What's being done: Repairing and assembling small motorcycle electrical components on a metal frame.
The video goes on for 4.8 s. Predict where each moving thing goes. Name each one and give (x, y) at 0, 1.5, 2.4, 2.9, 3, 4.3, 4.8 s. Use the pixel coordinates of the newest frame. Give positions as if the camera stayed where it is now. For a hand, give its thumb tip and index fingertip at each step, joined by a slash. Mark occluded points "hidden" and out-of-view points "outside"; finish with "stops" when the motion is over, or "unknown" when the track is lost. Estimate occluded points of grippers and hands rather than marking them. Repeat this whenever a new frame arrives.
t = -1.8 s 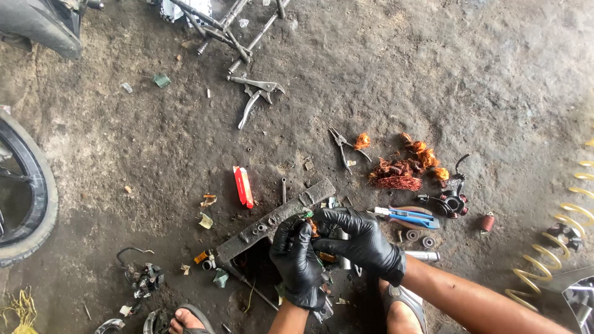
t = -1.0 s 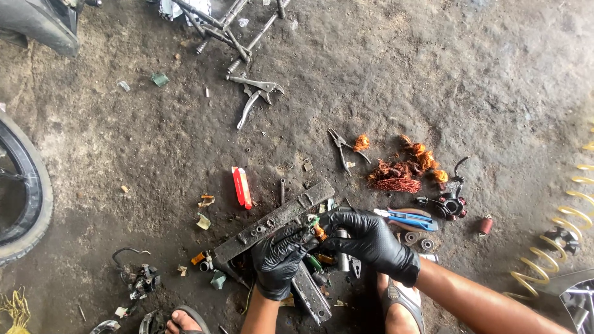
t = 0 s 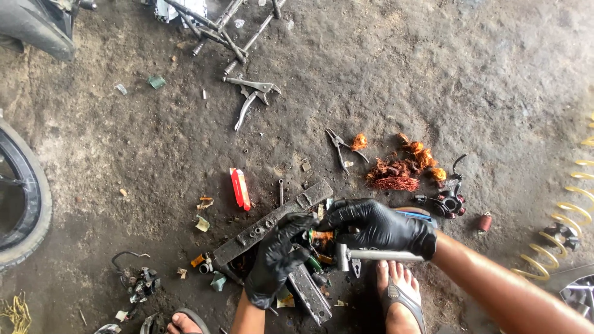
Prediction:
small copper coil with green plastic ends: (320, 236) (323, 225) (328, 227) (317, 226) (315, 225) (307, 221) (289, 217)
left hand: (309, 253)/(310, 221) (333, 243)/(318, 232) (332, 255)/(327, 241) (326, 249)/(316, 237) (325, 251)/(316, 237) (311, 233)/(303, 213) (287, 225)/(287, 211)
right hand: (341, 248)/(320, 226) (330, 224)/(319, 218) (332, 229)/(319, 208) (330, 231)/(322, 219) (330, 240)/(321, 219) (320, 232)/(315, 217) (294, 217)/(287, 213)

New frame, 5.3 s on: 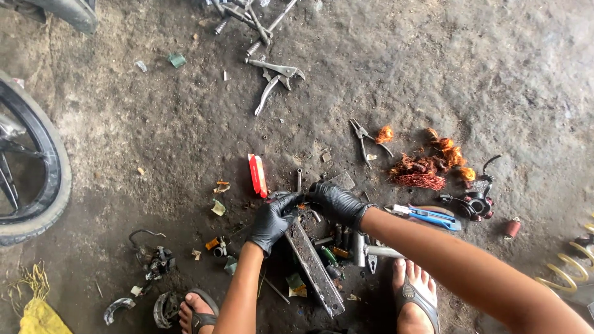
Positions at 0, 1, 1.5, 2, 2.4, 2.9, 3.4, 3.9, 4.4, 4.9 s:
steel hammer with tubular handle: (385, 251) (386, 253) (387, 252) (375, 229) (369, 224) (373, 234) (368, 232) (335, 215) (325, 214) (315, 211)
short metal punch: hidden hidden hidden (328, 225) (298, 212) (294, 205) (295, 205) hidden hidden hidden
left hand: (295, 211)/(299, 193) (327, 235)/(330, 233) (329, 239)/(333, 240) (335, 232)/(335, 221) (299, 212)/(303, 202) (299, 204)/(298, 196) (298, 204)/(299, 196) (297, 206)/(297, 199) stops
right hand: (308, 205)/(303, 203) (376, 254)/(371, 241) (384, 253)/(375, 237) (359, 226)/(356, 222) (350, 220)/(350, 219) (356, 234)/(358, 229) (347, 232)/(347, 223) (318, 210)/(318, 218) (312, 216)/(314, 216) (305, 213)/(313, 210)

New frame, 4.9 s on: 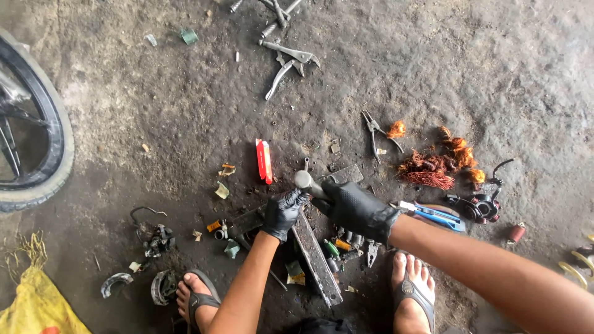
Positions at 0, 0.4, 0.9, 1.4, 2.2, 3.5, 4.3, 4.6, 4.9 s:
small copper coil with green plastic ends: (311, 193) (311, 193) (311, 193) hidden hidden hidden (336, 226) (343, 232) (349, 239)
steel hammer with tubular handle: (329, 199) (333, 204) (353, 204) (342, 208) (336, 206) (388, 227) (426, 234) stops
short metal punch: hidden hidden (299, 189) hidden hidden (279, 285) hidden hidden hidden
left hand: (304, 197)/(304, 189) (305, 196)/(305, 189) (302, 193)/(304, 184) (307, 196)/(307, 187) (305, 201)/(306, 195) (278, 272)/(276, 271) (322, 224)/(331, 214) (329, 235)/(339, 220) (330, 236)/(343, 228)
right hand: (315, 201)/(323, 199) (314, 202)/(320, 200) (334, 200)/(339, 201) (328, 208)/(335, 209) (326, 203)/(326, 209) (369, 231)/(376, 224) (350, 216)/(340, 209) (356, 222)/(343, 209) (358, 229)/(342, 211)

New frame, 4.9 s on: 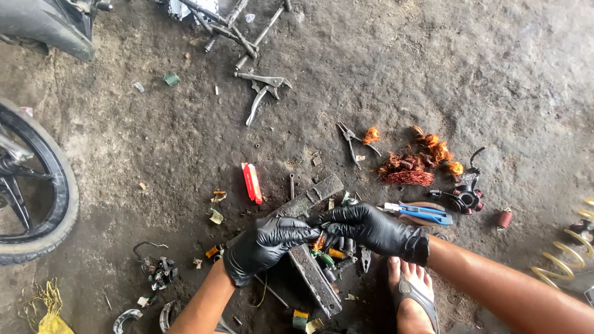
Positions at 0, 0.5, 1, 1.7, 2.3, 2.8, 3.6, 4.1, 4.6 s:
small copper coil with green plastic ends: (319, 243) (321, 249) (320, 252) (315, 248) (316, 255) (319, 263) (309, 228) (298, 215) (299, 211)
left hand: (303, 243)/(313, 234) (306, 255)/(316, 243) (299, 255)/(315, 245) (306, 246)/(309, 237) (299, 255)/(307, 246) (299, 264)/(309, 255) (296, 230)/(302, 224) (272, 208)/(281, 193) (272, 253)/(279, 241)
right hand: (331, 234)/(316, 220) (328, 237)/(315, 226) (324, 240)/(310, 225) (325, 253)/(312, 215) (327, 261)/(311, 226) (332, 264)/(313, 236) (320, 223)/(308, 210) (302, 215)/(297, 206) (300, 208)/(298, 200)

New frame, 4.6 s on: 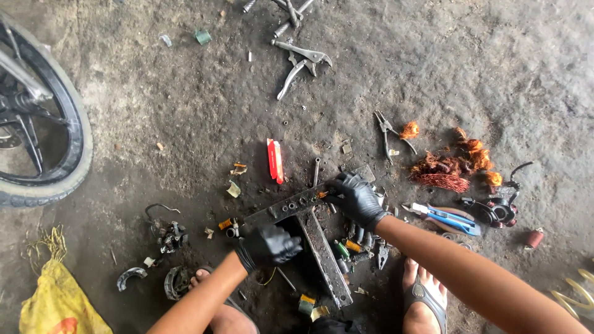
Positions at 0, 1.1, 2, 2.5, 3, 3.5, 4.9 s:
steel hammer with tubular handle: hidden (397, 230) (409, 230) (401, 233) (397, 233) (395, 234) (346, 207)
short metal punch: hidden (280, 257) (308, 194) (305, 191) (310, 193) (313, 197) hidden
left hand: (290, 233)/(298, 222) (277, 258)/(275, 251) (312, 192)/(308, 185) (311, 195)/(312, 190) (314, 196)/(313, 184) (316, 200)/(316, 189) (313, 196)/(317, 191)
right hand: (326, 193)/(325, 184) (403, 244)/(405, 233) (402, 239)/(401, 218) (394, 242)/(393, 230) (391, 246)/(393, 227) (388, 246)/(387, 225) (344, 225)/(333, 184)

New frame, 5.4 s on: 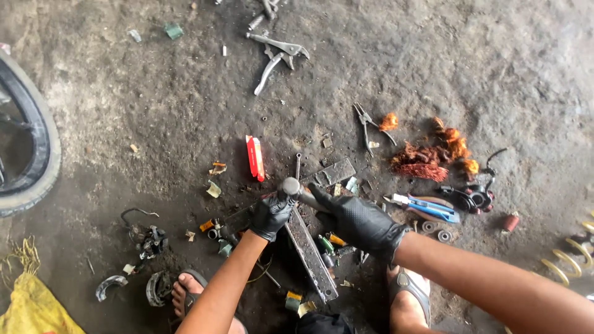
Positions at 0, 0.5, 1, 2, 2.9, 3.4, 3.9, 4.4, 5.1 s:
steel hammer with tubular handle: (321, 207) (341, 205) (335, 207) (351, 206) (340, 205) (337, 206) (336, 206) (334, 204) (335, 193)
left hand: (292, 197)/(296, 193) (298, 191)/(297, 182) (303, 194)/(301, 192) (299, 189)/(297, 181) (299, 189)/(299, 181) (302, 188)/(302, 182) (301, 191)/(299, 186) (299, 190)/(296, 177) (306, 185)/(305, 181)
right hand: (323, 221)/(310, 184) (337, 220)/(331, 184) (332, 223)/(324, 184) (348, 219)/(341, 184) (337, 222)/(331, 184) (337, 223)/(330, 183) (330, 219)/(321, 183) (333, 220)/(326, 181) (333, 208)/(324, 171)

